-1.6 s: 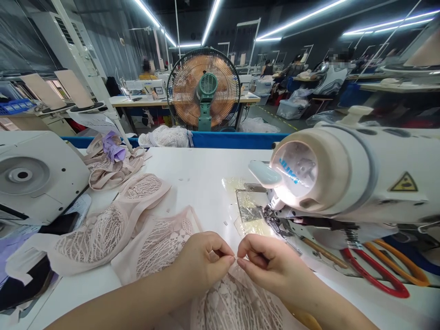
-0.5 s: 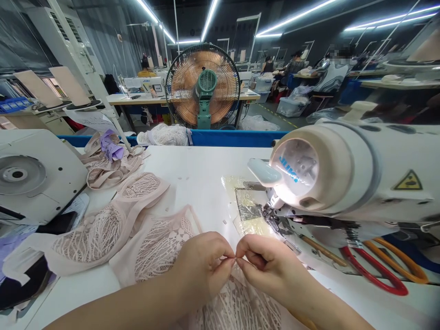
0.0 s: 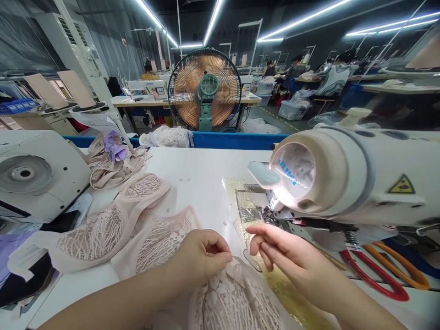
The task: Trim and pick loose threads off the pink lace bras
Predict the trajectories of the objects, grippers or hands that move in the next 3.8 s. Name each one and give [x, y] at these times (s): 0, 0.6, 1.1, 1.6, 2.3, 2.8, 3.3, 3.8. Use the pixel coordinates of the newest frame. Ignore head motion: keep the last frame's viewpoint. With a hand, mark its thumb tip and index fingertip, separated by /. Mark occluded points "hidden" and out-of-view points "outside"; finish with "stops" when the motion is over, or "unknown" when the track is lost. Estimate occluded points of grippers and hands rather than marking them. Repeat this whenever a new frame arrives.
pink lace bra: [217, 295] [216, 301] [216, 300] [217, 300] [216, 298] [216, 298] [216, 299] [218, 305]
left hand: [230, 258]/[229, 260] [229, 258]/[228, 261] [230, 263]/[230, 264] [230, 265]/[231, 268] [230, 264]/[230, 265] [230, 263]/[231, 265] [228, 263]/[231, 269] [228, 267]/[235, 272]
right hand: [260, 241]/[247, 238] [248, 276]/[244, 287] [249, 276]/[254, 298] [253, 274]/[252, 293] [245, 276]/[248, 295] [246, 275]/[248, 295] [247, 275]/[250, 297] [243, 273]/[246, 299]

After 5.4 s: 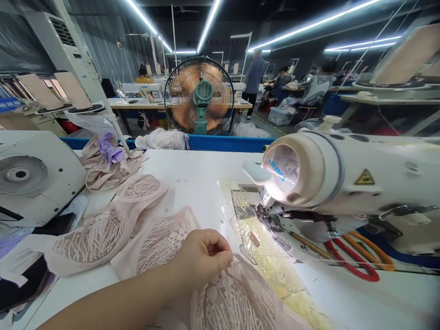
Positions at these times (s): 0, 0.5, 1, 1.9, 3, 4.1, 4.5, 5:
left hand: [231, 260]/[231, 262] [231, 259]/[230, 259] [232, 266]/[240, 274] [234, 263]/[240, 270] [237, 267]/[240, 272] [237, 272]/[240, 275] [240, 272]/[240, 275] [238, 266]/[238, 269]

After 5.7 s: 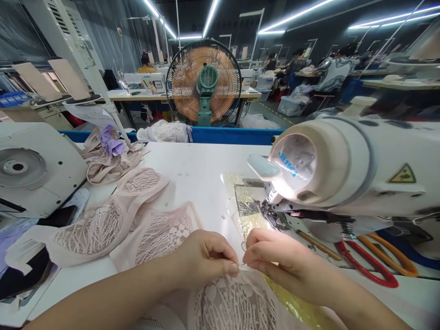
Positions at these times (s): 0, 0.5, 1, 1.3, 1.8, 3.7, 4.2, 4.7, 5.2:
pink lace bra: [218, 298] [217, 299] [217, 300] [217, 300] [217, 299] [202, 297] [209, 302] [210, 295] [210, 292]
left hand: [241, 272]/[242, 276] [239, 273]/[241, 277] [237, 274]/[240, 279] [237, 274]/[242, 279] [238, 275]/[241, 278] [217, 240]/[218, 245] [229, 254]/[227, 258] [228, 250]/[226, 252] [225, 251]/[226, 255]

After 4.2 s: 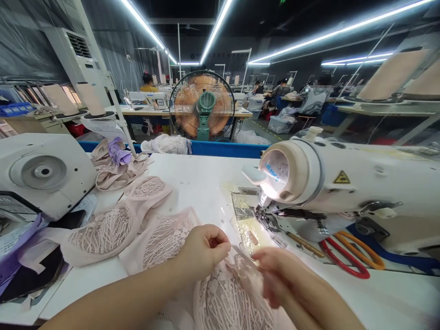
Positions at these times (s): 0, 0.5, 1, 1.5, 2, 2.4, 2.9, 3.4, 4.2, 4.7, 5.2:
pink lace bra: [215, 288] [215, 284] [215, 281] stops
right hand: [264, 268]/[254, 267] [241, 246]/[238, 257] [241, 246]/[238, 257] [251, 245]/[244, 254] [242, 254]/[240, 268] [242, 253]/[240, 268] [243, 254]/[236, 263] [242, 252]/[236, 263] [242, 251]/[236, 262] [241, 252]/[238, 265] [242, 252]/[238, 266]

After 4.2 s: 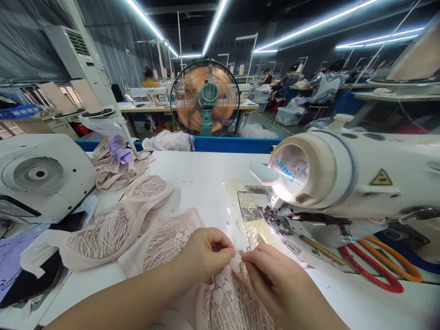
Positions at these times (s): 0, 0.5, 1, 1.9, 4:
right hand: [249, 260]/[242, 271] [249, 260]/[245, 274] [250, 262]/[245, 276] [250, 265]/[250, 274] [271, 256]/[269, 263]

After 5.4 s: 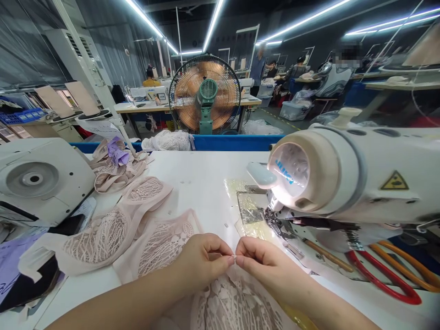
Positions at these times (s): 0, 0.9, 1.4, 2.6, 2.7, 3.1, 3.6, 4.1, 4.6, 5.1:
pink lace bra: [217, 298] [224, 303] [225, 302] [224, 306] stops
left hand: [233, 260]/[235, 264] [240, 269]/[246, 272] [240, 271]/[246, 273] [241, 276]/[244, 280] [241, 278]/[243, 279] [241, 277]/[244, 279] [239, 276]/[244, 278] [240, 275]/[244, 279] stops
right hand: [237, 258]/[247, 268] [260, 259]/[254, 271] [264, 262]/[255, 274] [266, 262]/[249, 275] [265, 264]/[248, 275] [267, 263]/[253, 277] [266, 264]/[251, 276] [266, 266]/[252, 278] [258, 268]/[250, 281] [260, 267]/[249, 281]

